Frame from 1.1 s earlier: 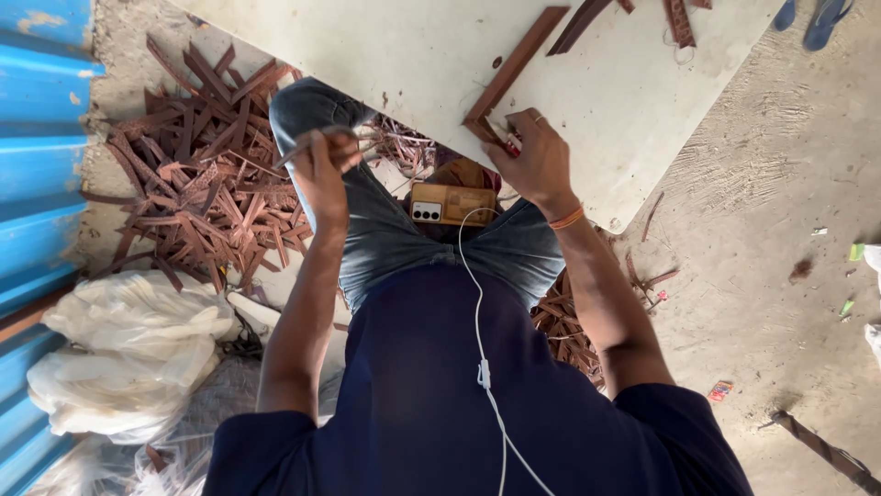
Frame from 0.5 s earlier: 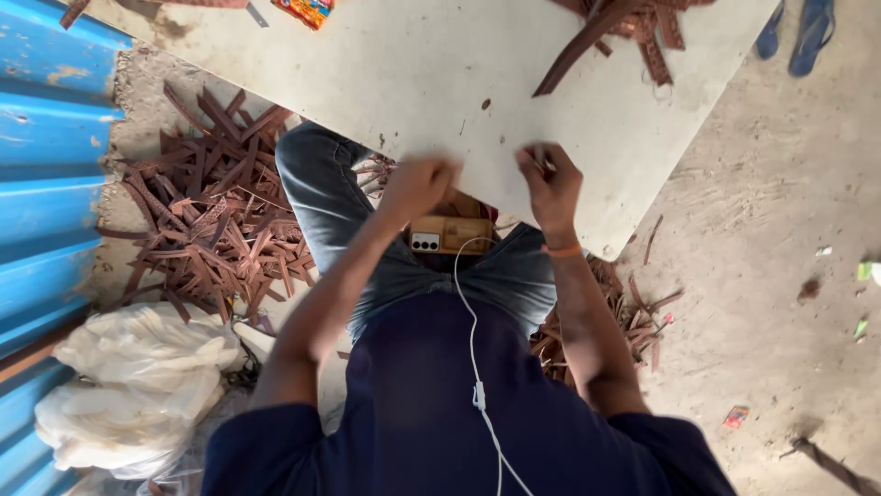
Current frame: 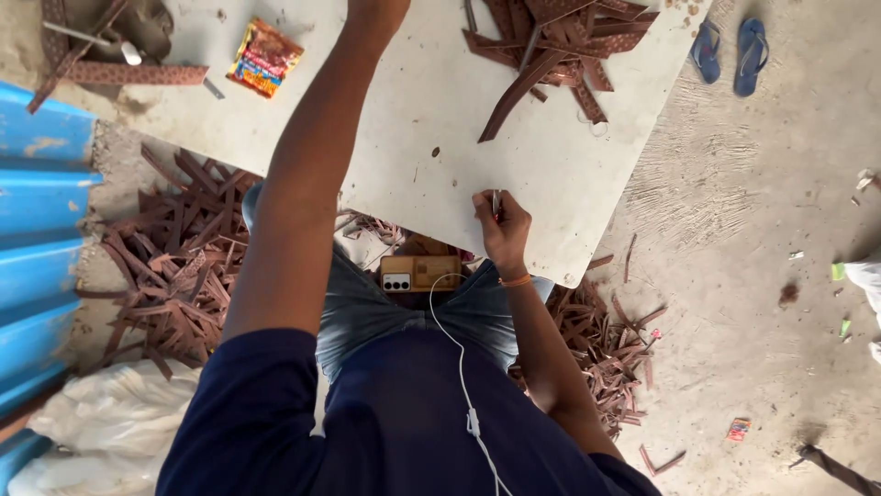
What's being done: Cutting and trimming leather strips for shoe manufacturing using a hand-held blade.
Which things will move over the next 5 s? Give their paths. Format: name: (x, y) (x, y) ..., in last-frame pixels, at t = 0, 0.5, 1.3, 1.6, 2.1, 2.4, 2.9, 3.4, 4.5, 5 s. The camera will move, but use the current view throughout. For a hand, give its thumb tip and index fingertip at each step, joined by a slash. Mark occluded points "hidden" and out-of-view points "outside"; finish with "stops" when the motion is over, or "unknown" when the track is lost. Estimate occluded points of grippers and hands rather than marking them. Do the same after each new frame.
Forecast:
small hand-held cutting blade: (496, 203) (489, 206) (508, 222) (432, 203) (423, 199) (386, 220) (408, 213) (409, 212) (411, 207) (412, 202)
V-shaped brown leather strap with thin tail: hidden (433, 6) (364, 157) (382, 174) (377, 178) (397, 184) (399, 181) (401, 175) stops
right hand: (478, 195)/(479, 200) (473, 196)/(474, 205) (491, 206)/(491, 206) (431, 204)/(423, 178) (429, 198)/(422, 184) (380, 215)/(377, 205) (402, 217)/(422, 216) (402, 215)/(420, 217) (407, 212)/(427, 215) (408, 209)/(430, 215)

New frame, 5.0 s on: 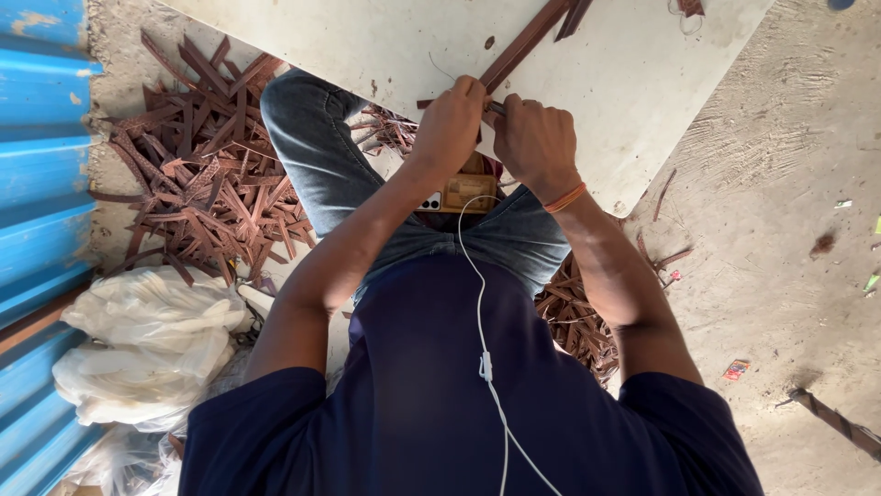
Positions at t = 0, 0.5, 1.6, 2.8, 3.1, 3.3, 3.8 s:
left hand: (480, 104)/(476, 99) (474, 87)/(473, 92) (470, 96)/(468, 91) (461, 95)/(459, 94) (450, 88)/(455, 94) (456, 88)/(456, 92) (455, 97)/(458, 97)

